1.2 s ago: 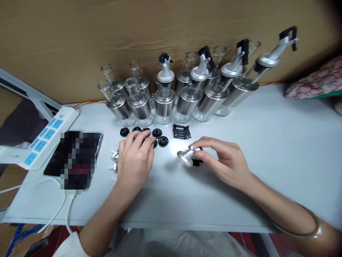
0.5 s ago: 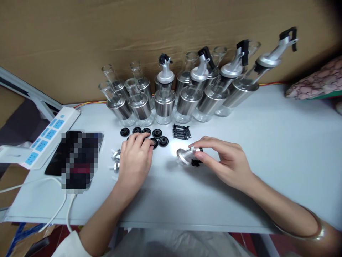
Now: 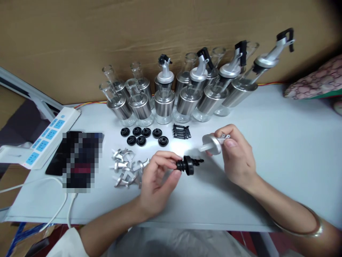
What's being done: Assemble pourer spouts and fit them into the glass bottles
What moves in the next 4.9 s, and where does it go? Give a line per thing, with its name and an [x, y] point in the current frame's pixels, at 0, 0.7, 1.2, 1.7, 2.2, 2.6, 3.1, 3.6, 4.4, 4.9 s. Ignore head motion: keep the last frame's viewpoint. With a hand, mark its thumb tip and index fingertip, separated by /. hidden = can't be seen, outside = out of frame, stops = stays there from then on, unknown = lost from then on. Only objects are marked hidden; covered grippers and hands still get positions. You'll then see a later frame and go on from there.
silver pourer spout: [212, 145] [194, 151] [188, 153] [188, 153] [188, 155] [187, 156] [185, 156] [183, 157] [184, 163] [187, 170]
black ribbed stopper: [185, 165] [176, 154] [177, 154] [179, 155] [179, 156] [178, 157] [178, 157] [177, 158] [183, 156] [185, 160]
left hand: [176, 168]/[175, 169] [173, 154]/[166, 157] [173, 154]/[166, 158] [175, 159]/[168, 157] [176, 162]/[174, 154] [178, 163]/[175, 155] [177, 164]/[176, 155] [178, 162]/[176, 155] [179, 167]/[181, 150] [181, 171]/[183, 155]
right hand: [222, 139]/[213, 146] [200, 149]/[204, 156] [195, 153]/[196, 159] [194, 152]/[191, 156] [194, 154]/[189, 156] [192, 155]/[188, 158] [190, 157]/[187, 160] [186, 156]/[181, 160] [184, 164]/[180, 150] [186, 172]/[180, 154]

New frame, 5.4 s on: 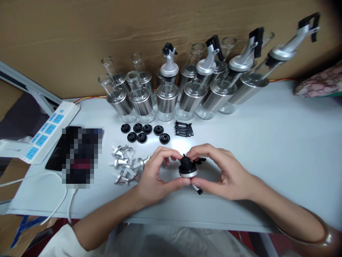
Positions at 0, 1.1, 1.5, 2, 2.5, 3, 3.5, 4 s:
silver pourer spout: [190, 176] [191, 180] [190, 180] [187, 174] [191, 184] [193, 190] [193, 187] [191, 183]
black ribbed stopper: [186, 165] [188, 170] [188, 171] [184, 165] [188, 175] [190, 179] [191, 178] [188, 174]
left hand: [191, 180]/[182, 160] [198, 188]/[184, 167] [196, 186]/[184, 170] [192, 180]/[181, 162] [197, 188]/[185, 171] [202, 202]/[188, 176] [199, 195]/[191, 178] [195, 187]/[188, 173]
right hand: [188, 176]/[188, 160] [189, 187]/[192, 168] [189, 186]/[193, 170] [191, 170]/[187, 161] [194, 175]/[191, 174] [199, 180]/[194, 179] [198, 176]/[195, 178] [196, 172]/[192, 172]

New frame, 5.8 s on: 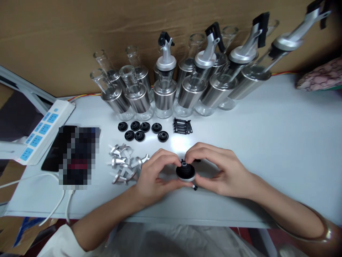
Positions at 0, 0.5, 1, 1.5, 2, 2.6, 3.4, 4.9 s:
silver pourer spout: [188, 180] [189, 184] [185, 164] [186, 167] [186, 162] [185, 157] [182, 155] [185, 157]
black ribbed stopper: [185, 170] [187, 175] [182, 155] [181, 157] [183, 162] [186, 169] [180, 165] [184, 167]
black spout lever: [191, 126] [191, 126] [191, 126] [191, 126] [191, 126] [191, 126] [199, 136] [185, 144]
left hand: [196, 187]/[182, 169] [198, 190]/[185, 175] [181, 168]/[177, 153] [182, 168]/[190, 161] [186, 169]/[184, 161] [188, 174]/[193, 160] [181, 170]/[187, 158] [185, 174]/[188, 158]
right hand: [191, 169]/[188, 168] [189, 177]/[190, 176] [189, 163]/[188, 160] [187, 159]/[186, 162] [190, 156]/[187, 159] [193, 140]/[187, 136] [203, 140]/[204, 141] [195, 149]/[196, 154]

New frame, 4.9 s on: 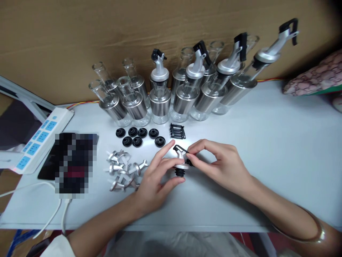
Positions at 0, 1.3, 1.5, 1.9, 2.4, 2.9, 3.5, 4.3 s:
black spout lever: [181, 149] [179, 156] [179, 154] [178, 153] [177, 152] [177, 154] [173, 153] [174, 155]
left hand: [182, 179]/[184, 162] [184, 186]/[183, 167] [183, 183]/[183, 166] [182, 183]/[182, 166] [183, 181]/[181, 166] [183, 182]/[179, 166] [183, 183]/[179, 167] [181, 182]/[176, 163]
right hand: [190, 153]/[192, 158] [180, 175]/[184, 167] [180, 172]/[187, 170] [180, 173]/[187, 167] [181, 173]/[181, 163] [182, 171]/[185, 165] [182, 168]/[183, 171] [179, 187]/[184, 172]

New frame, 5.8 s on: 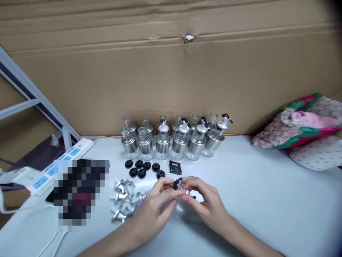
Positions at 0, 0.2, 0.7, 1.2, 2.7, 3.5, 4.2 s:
silver pourer spout: [180, 189] [185, 184] [186, 180] [198, 150] [182, 161] [143, 129] [144, 131]
black ribbed stopper: hidden hidden hidden [194, 160] [181, 171] [145, 138] hidden
black spout lever: [177, 183] [185, 177] [187, 172] [207, 137] [186, 149] [143, 119] [146, 124]
glass bottle with steel sleeve: [146, 145] [146, 145] [147, 147] [160, 179] [177, 212] [153, 155] [147, 145]
left hand: [174, 199]/[188, 197] [158, 162]/[160, 150] [148, 135]/[146, 130] [161, 147]/[159, 140] [189, 171]/[178, 164] [155, 137]/[139, 135] [151, 136]/[142, 133]
right hand: [183, 193]/[184, 193] [190, 186]/[189, 191] [189, 186]/[186, 187] [196, 164]/[193, 152] [179, 182]/[185, 164] [194, 163]/[201, 146] [183, 163]/[182, 153]

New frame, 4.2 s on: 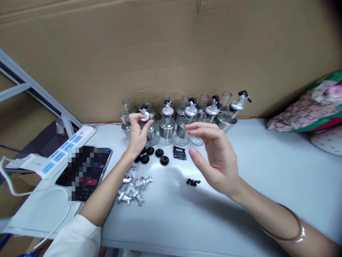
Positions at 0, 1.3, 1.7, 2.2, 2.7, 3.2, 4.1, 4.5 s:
silver pourer spout: [144, 182] [151, 184] [174, 177] [179, 184] [178, 181] [184, 183] [179, 186] [179, 188]
small black spout cap: hidden hidden hidden hidden hidden hidden [188, 176] [188, 168]
left hand: [152, 120]/[143, 117] [202, 230]/[209, 234] [205, 231]/[204, 220] [189, 197]/[182, 181] [190, 196]/[186, 188] [190, 199]/[194, 186] [188, 195]/[187, 185] [191, 199]/[187, 189]
right hand: [189, 148]/[189, 137] [158, 182]/[156, 182] [181, 176]/[176, 173] [187, 174]/[184, 183] [183, 175]/[177, 173] [186, 172]/[179, 173] [197, 175]/[188, 180] [194, 168]/[187, 168]

